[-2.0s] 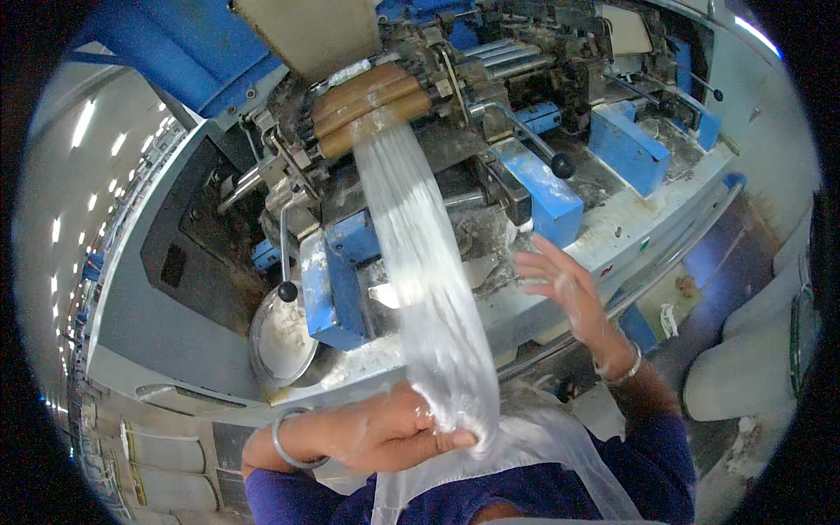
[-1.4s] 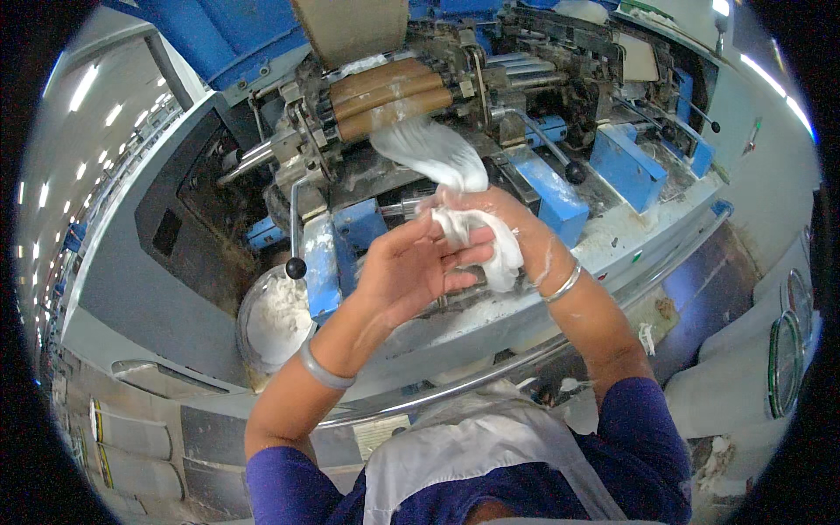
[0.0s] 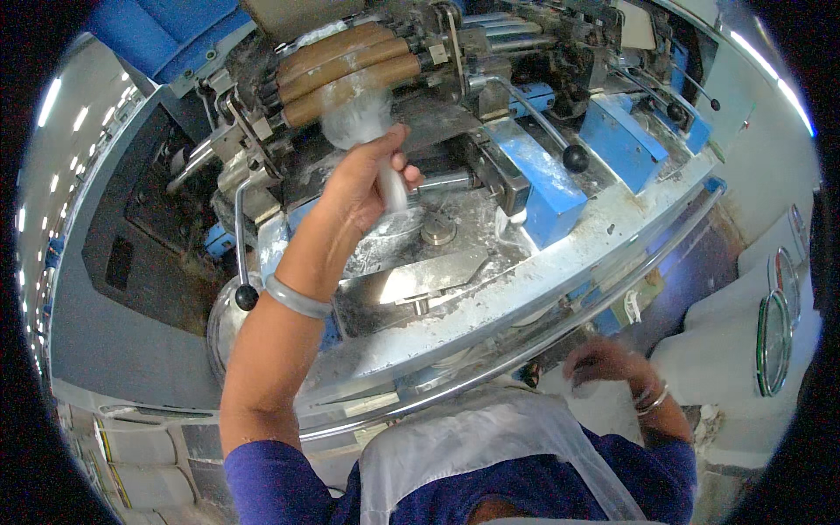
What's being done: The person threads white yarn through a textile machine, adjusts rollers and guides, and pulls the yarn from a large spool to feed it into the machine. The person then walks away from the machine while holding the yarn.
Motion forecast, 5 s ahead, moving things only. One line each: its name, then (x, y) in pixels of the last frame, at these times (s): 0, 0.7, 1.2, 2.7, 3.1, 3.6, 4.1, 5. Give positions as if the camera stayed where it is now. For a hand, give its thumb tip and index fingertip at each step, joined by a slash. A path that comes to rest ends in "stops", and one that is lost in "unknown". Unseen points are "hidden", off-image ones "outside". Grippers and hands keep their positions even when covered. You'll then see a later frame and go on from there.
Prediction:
white cotton fiber strand: (377, 147) (383, 147) (375, 154) (363, 99) (366, 122) (380, 127) (377, 136) (375, 124)
metal guide plate with nozzle: (415, 280) (415, 280) (415, 280) (415, 280) (415, 280) (415, 280) (435, 277) (401, 215)
left hand: (398, 131)/(406, 132) (382, 118)/(421, 139) (351, 124)/(401, 124) (357, 95)/(365, 102) (377, 155)/(365, 149) (406, 229)/(399, 224) (374, 304)/(366, 270) (315, 193)/(312, 197)
right hand: (572, 373)/(566, 371) (519, 387)/(509, 382) (394, 161)/(365, 138) (359, 92)/(374, 135) (350, 111)/(357, 119) (353, 109)/(365, 119) (370, 132)/(367, 121) (382, 120)/(374, 101)

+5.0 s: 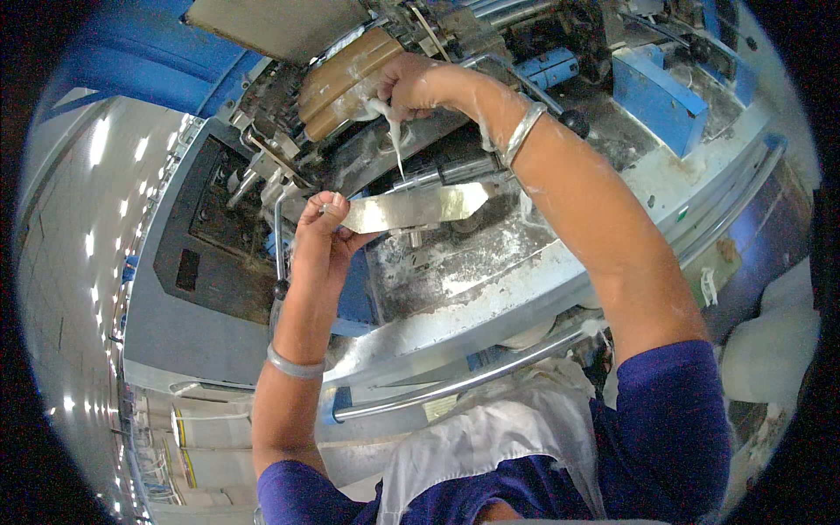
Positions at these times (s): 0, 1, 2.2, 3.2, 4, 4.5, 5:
white cotton fiber strand: (391, 125) (378, 100) hidden (381, 102) hidden hidden hidden
metal guide plate with nozzle: (412, 209) (385, 131) (373, 101) (386, 118) stops
left hand: (340, 197)/(339, 200) (336, 123)/(348, 123) (306, 124)/(318, 122) (329, 135)/(355, 126) (332, 139)/(359, 127) (337, 134)/(359, 130) (328, 137)/(359, 129)
right hand: (395, 120)/(384, 104) (356, 93)/(387, 86) (402, 133)/(401, 131) (432, 202)/(447, 167) (444, 165)/(451, 161) (445, 162)/(448, 155) (453, 160)/(452, 148)

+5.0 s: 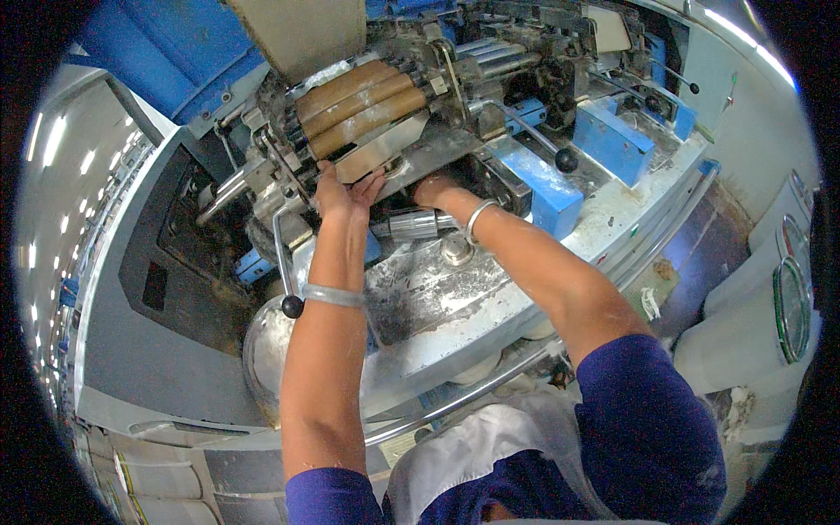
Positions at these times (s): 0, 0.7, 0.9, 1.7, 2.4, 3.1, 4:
metal guide plate with nozzle: (379, 148) (379, 149) (380, 147) (378, 150) (378, 150) (388, 157) (439, 285)
left hand: (317, 160)/(344, 158) (317, 161)/(343, 157) (318, 162)/(342, 158) (323, 159)/(345, 156) (318, 161)/(342, 158) (313, 167)/(339, 166) (383, 239)/(336, 202)
right hand: (421, 196)/(419, 186) (413, 186)/(412, 180) (411, 187)/(409, 177) (414, 197)/(415, 187) (445, 203)/(445, 202) (535, 388)/(522, 391) (605, 294)/(611, 273)

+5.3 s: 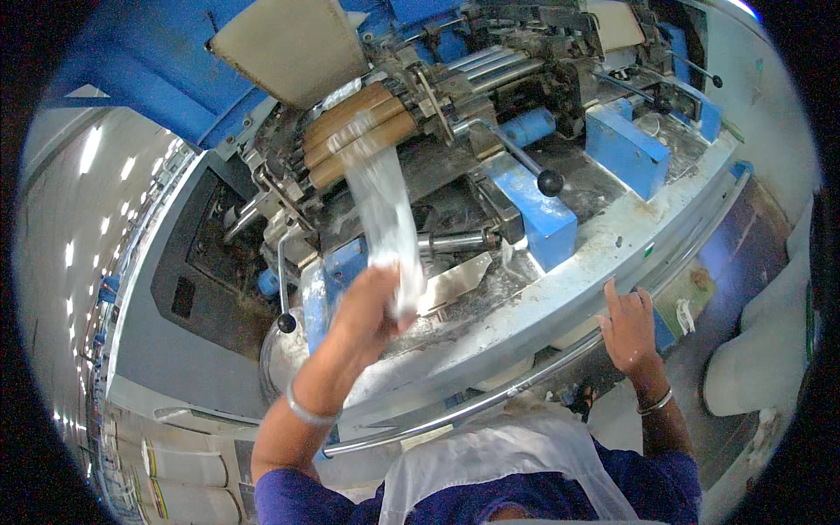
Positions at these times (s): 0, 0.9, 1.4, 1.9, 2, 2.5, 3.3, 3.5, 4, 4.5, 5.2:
white cotton fiber strand: (385, 210) (393, 297) (433, 228) (411, 225) (409, 221) (389, 201) (399, 202) (400, 202) (399, 200) (399, 198) (405, 194)
left hand: (391, 263)/(407, 275) (350, 382)/(393, 371) (341, 276)/(370, 272) (408, 190)/(417, 197) (397, 190)/(408, 199) (407, 203)/(418, 198) (420, 201)/(431, 201) (420, 205)/(432, 202) (418, 200)/(428, 203) (420, 197)/(429, 200) (412, 189)/(444, 199)
right hand: (601, 320)/(612, 282) (427, 207)/(355, 252) (422, 230)/(411, 240) (413, 257)/(412, 262) (429, 253)/(426, 259) (588, 402)/(575, 386) (579, 383)/(553, 378) (412, 150)/(405, 140) (320, 130)/(338, 127) (352, 111)/(374, 97) (349, 102)/(355, 88)

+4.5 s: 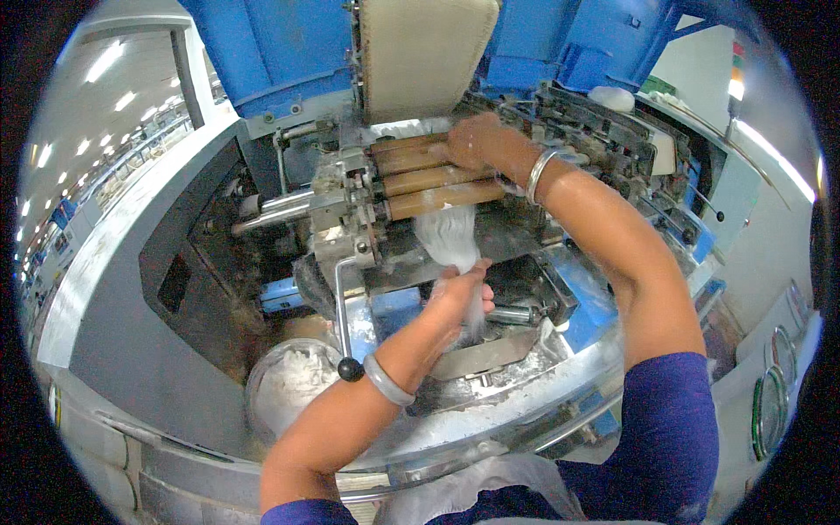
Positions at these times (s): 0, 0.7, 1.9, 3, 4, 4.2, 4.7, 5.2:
white cotton fiber strand: (459, 256) (470, 256) (476, 224) (450, 218) (459, 240) (461, 248) (461, 242) (460, 250)
metal guide plate with nozzle: (483, 356) (483, 356) (483, 356) (483, 356) (483, 356) (483, 356) (508, 355) (515, 348)
left hand: (485, 262)/(484, 267) (484, 254)/(506, 270) (424, 206)/(445, 183) (434, 224)/(440, 236) (469, 296)/(476, 300) (476, 306)/(478, 312) (442, 380)/(433, 350) (437, 328)/(428, 314)
right hand: (437, 152)/(456, 147) (444, 143)/(451, 132) (460, 207)/(446, 172) (465, 207)/(455, 237) (453, 243)/(453, 251) (452, 243)/(454, 251) (458, 249)/(459, 248) (460, 247)/(454, 230)

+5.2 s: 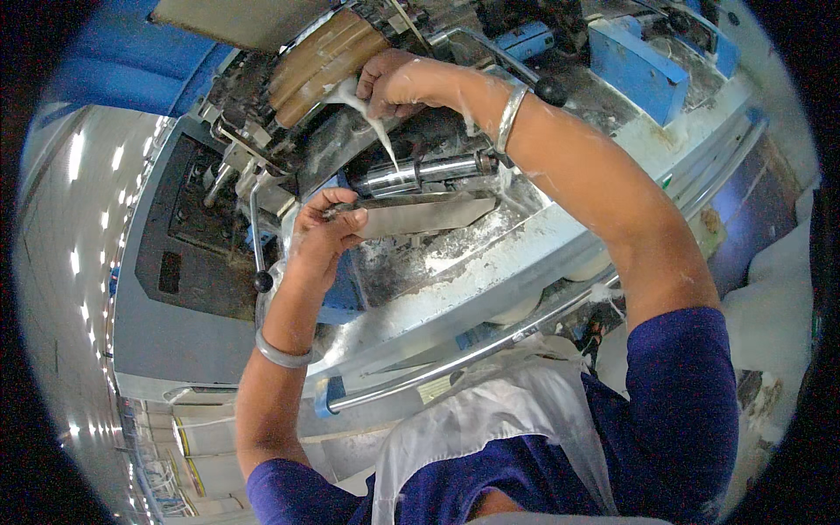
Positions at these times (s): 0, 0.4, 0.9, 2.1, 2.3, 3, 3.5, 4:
white cotton fiber strand: (373, 121) (370, 114) (350, 100) (387, 140) (391, 150) (361, 111) (343, 88) (343, 88)
metal guide plate with nozzle: (420, 217) (397, 199) (376, 131) (358, 93) (355, 91) (347, 83) (353, 95) (370, 100)
left hand: (360, 212)/(350, 201) (329, 186)/(326, 192) (310, 133)/(309, 138) (286, 120)/(294, 119) (287, 119)/(295, 118) (278, 124)/(306, 104) (284, 123)/(305, 107) (292, 119)/(310, 108)
right hand: (371, 118)/(363, 103) (369, 110)/(363, 95) (363, 117)/(366, 111) (414, 188)/(428, 172) (383, 143)/(395, 128) (375, 96)/(379, 93) (376, 128)/(392, 113) (408, 132)/(402, 130)

